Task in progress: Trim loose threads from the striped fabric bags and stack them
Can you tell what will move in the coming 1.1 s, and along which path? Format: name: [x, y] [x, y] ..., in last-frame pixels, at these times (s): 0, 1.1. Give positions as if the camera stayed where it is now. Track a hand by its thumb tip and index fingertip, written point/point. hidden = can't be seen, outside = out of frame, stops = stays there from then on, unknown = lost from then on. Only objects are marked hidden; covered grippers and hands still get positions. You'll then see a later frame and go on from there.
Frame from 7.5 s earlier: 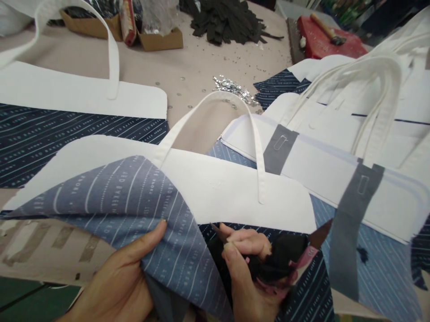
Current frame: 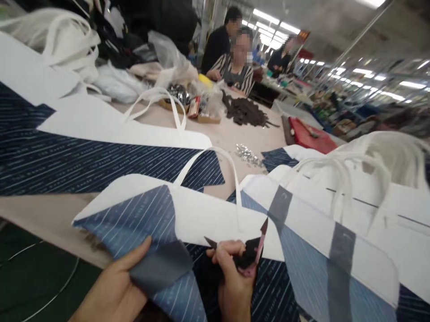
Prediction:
pink-handled scissors: [250, 263] [247, 279]
black cloth scrap: [247, 254] [242, 266]
navy striped bag panel with white top: [185, 246] [179, 260]
left hand: [156, 244]/[159, 234] [141, 258]/[148, 242]
right hand: [219, 251]/[218, 267] [211, 260]/[212, 276]

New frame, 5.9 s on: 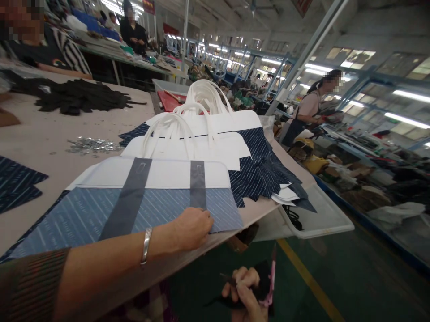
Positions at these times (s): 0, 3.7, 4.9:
pink-handled scissors: [267, 291] outside outside
black cloth scrap: [261, 279] outside outside
navy striped bag panel with white top: [148, 204] outside outside
right hand: [244, 284]/[242, 292] outside outside

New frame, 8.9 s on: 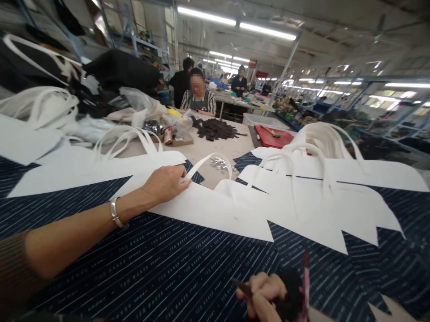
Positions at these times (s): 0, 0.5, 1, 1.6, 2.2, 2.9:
pink-handled scissors: hidden [215, 252] [211, 251] [205, 245] [204, 248] [205, 250]
black cloth scrap: hidden [209, 251] [205, 249] [201, 242] stops
navy striped bag panel with white top: [178, 237] [144, 261] [145, 260] [157, 253] [156, 252] [155, 255]
left hand: [188, 179]/[182, 177] [114, 217]/[118, 208] [88, 280]/[100, 269] [139, 256]/[146, 244] [139, 254]/[142, 252] [134, 262]/[140, 255]

